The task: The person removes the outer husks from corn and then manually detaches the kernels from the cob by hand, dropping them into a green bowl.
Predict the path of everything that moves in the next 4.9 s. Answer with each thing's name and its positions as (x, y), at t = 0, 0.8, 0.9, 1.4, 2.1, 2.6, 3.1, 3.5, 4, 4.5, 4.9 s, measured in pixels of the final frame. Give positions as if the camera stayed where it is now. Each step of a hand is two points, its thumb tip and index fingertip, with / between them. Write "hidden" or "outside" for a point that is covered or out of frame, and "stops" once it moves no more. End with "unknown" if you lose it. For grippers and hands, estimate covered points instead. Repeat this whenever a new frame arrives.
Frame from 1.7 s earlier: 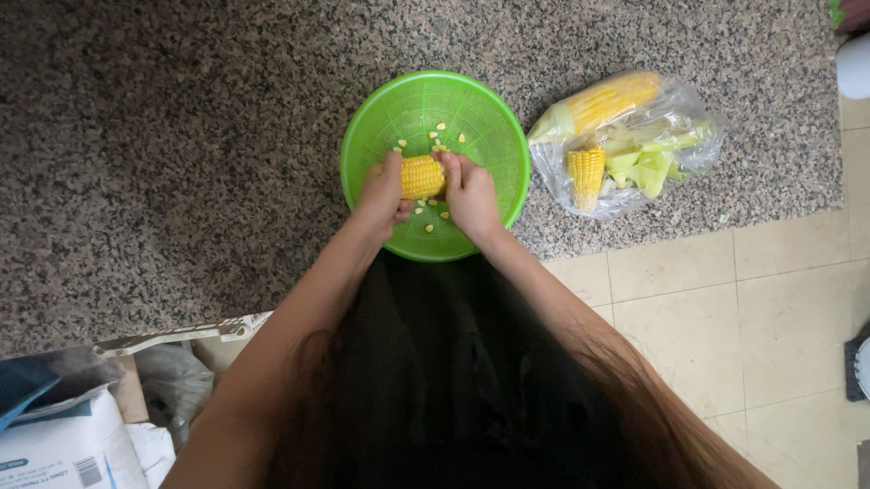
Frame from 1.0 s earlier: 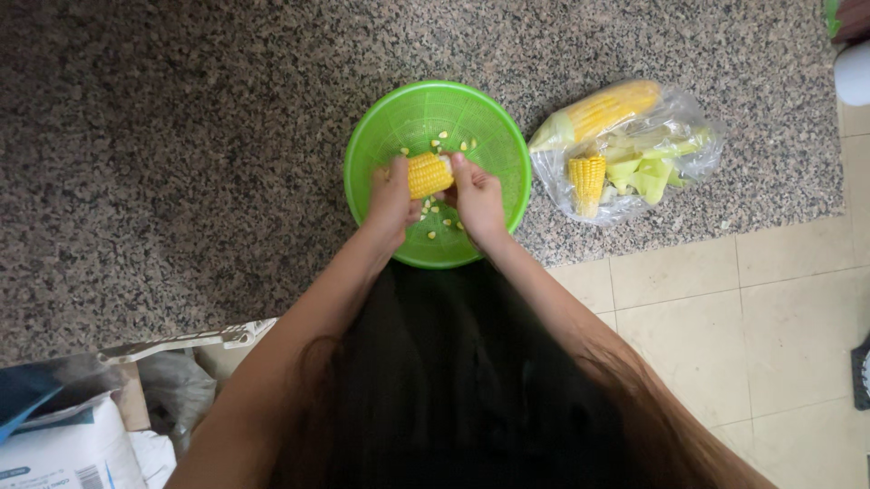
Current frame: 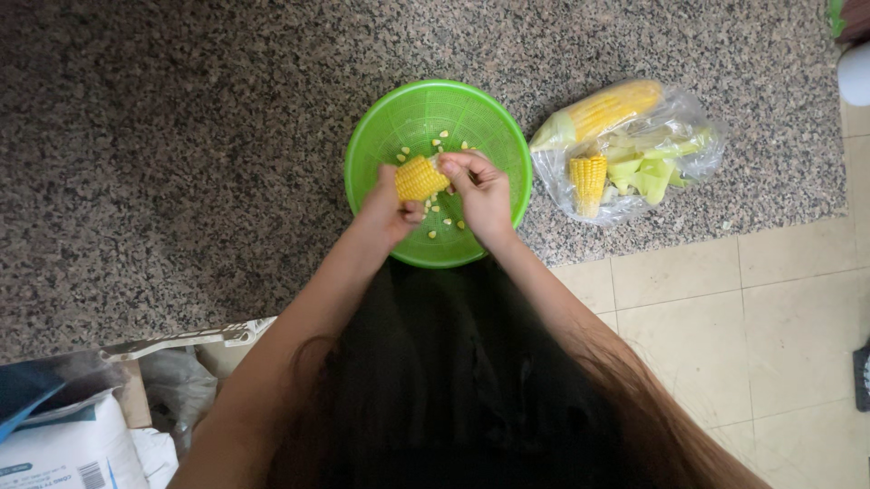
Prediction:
half cob of yellow corn: (420, 179) (425, 167) (428, 168) (423, 171) (414, 183) (415, 193) (405, 185) (414, 196) (422, 199) stops
left hand: (392, 162)/(412, 176) (399, 160)/(402, 154) (402, 163)/(404, 153) (400, 169)/(402, 159) (430, 172)/(423, 154) (420, 176)/(423, 164) (393, 148)/(413, 159) (412, 157)/(432, 176) (420, 156)/(437, 189) stops
right hand: (445, 166)/(440, 161) (468, 149)/(451, 169) (467, 152)/(453, 172) (456, 160)/(451, 170) (440, 176)/(438, 165) (441, 185)/(438, 180) (452, 170)/(442, 153) (444, 179)/(437, 169) (452, 174)/(450, 170) (451, 184)/(444, 188) (448, 177)/(450, 184)

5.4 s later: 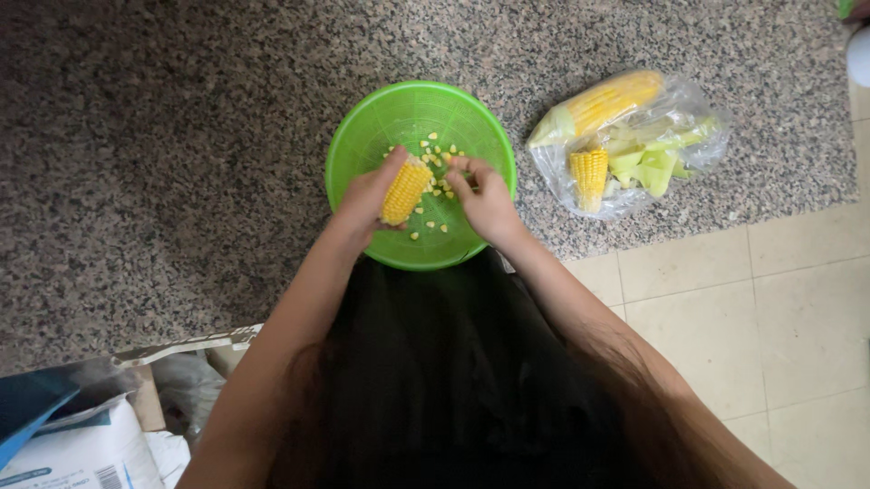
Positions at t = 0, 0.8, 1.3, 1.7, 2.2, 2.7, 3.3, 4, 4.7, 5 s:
half cob of yellow corn: (404, 190) (417, 191) (415, 193) (419, 195) (413, 188) (420, 196) (420, 192) (421, 195) (421, 187) (417, 187)
left hand: (400, 151)/(415, 177) (409, 151)/(426, 179) (409, 152)/(427, 181) (410, 155)/(432, 180) (402, 151)/(422, 178) (417, 156)/(428, 187) (416, 155)/(426, 186) (414, 157)/(425, 189) (407, 151)/(419, 188) (403, 149)/(421, 182)
right hand: (449, 176)/(449, 164) (446, 167)/(438, 165) (442, 175)/(433, 167) (449, 167)/(441, 170) (449, 159)/(435, 154) (439, 167)/(428, 174) (441, 163)/(428, 163) (434, 165)/(420, 164) (463, 148)/(436, 155) (436, 169)/(428, 155)

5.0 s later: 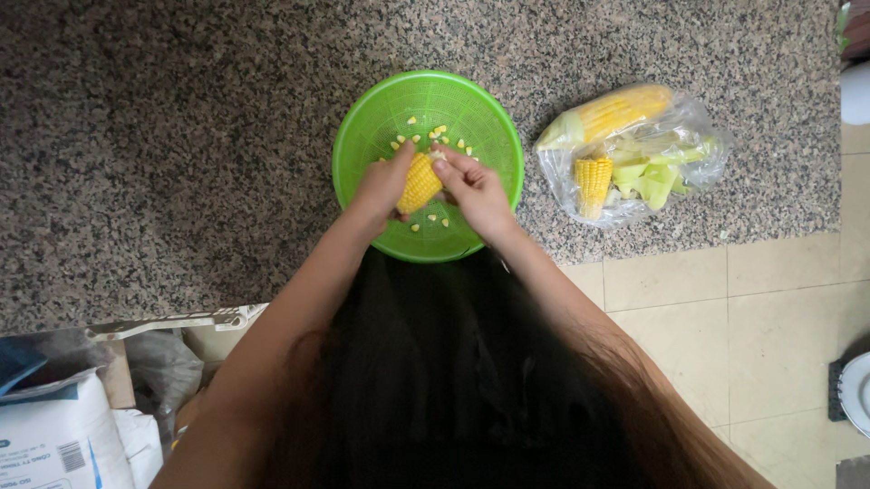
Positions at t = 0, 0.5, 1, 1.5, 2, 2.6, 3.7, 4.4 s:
left hand: (408, 142)/(423, 176) (412, 145)/(422, 180) (413, 146)/(424, 179) (415, 147)/(425, 184) (412, 144)/(425, 176) (413, 145)/(424, 158) stops
right hand: (440, 165)/(432, 150) (450, 158)/(433, 157) (459, 155)/(439, 151) (442, 164)/(434, 154) (468, 155)/(450, 148) (436, 163)/(433, 146) (442, 155)/(428, 151) (434, 155)/(424, 159)

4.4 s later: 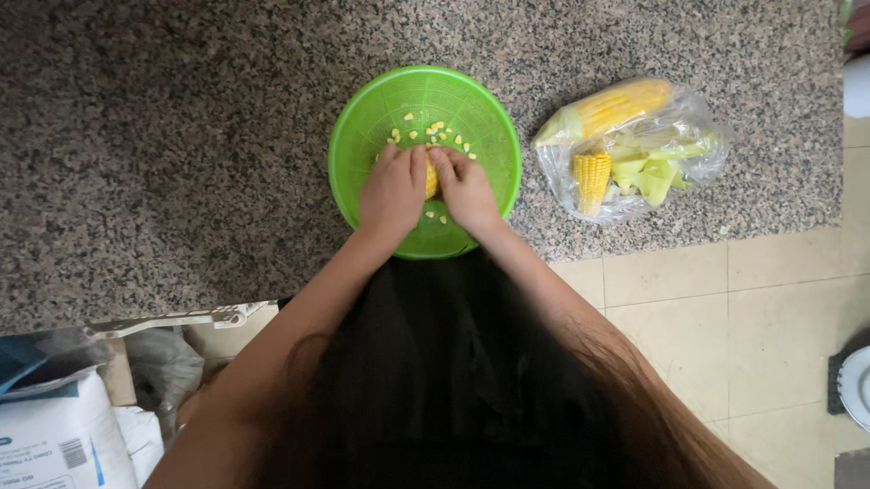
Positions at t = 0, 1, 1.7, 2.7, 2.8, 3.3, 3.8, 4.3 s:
half cob of yellow corn: (426, 175) (429, 174) (426, 167) (428, 165) (429, 164) (423, 171) (425, 158) (431, 156)
left hand: (423, 152)/(421, 155) (428, 149)/(421, 140) (430, 153)/(423, 146) (435, 159)/(424, 141) (436, 160)/(427, 142) (429, 168)/(422, 148) (431, 175)/(429, 134) (440, 182)/(433, 122)
right hand: (435, 154)/(425, 159) (442, 150)/(436, 143) (449, 150)/(437, 145) (465, 140)/(441, 146) (454, 141)/(433, 145) (456, 169)/(444, 153) (460, 139)/(440, 148) (462, 134)/(443, 133)

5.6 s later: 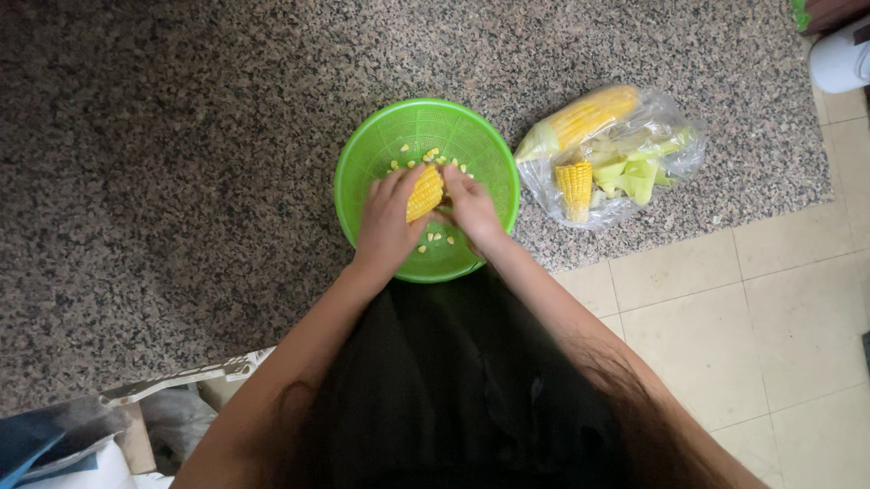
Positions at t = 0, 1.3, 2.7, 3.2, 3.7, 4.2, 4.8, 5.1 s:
right hand: (451, 168)/(432, 172) (445, 172)/(431, 176) (446, 175)/(435, 178) (429, 183)/(426, 181) (449, 173)/(426, 183) (435, 180)/(425, 181) (437, 170)/(419, 169) (450, 171)/(440, 157)

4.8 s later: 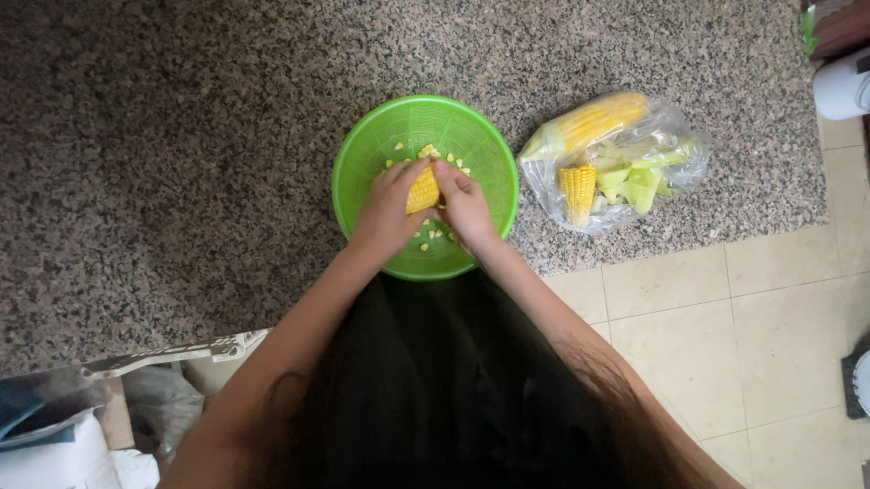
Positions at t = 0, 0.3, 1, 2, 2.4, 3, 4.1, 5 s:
left hand: (429, 213)/(426, 159) (430, 212)/(419, 155) (433, 225)/(425, 180) (432, 197)/(430, 190) (423, 181)/(423, 177) (425, 195)/(414, 166) (407, 167)/(413, 180) (406, 168)/(410, 186)
right hand: (442, 164)/(424, 162) (455, 166)/(445, 152) (441, 176)/(433, 177) (444, 165)/(430, 178) (437, 175)/(430, 169) (437, 170)/(427, 163) (430, 172)/(418, 166) (429, 170)/(426, 169)

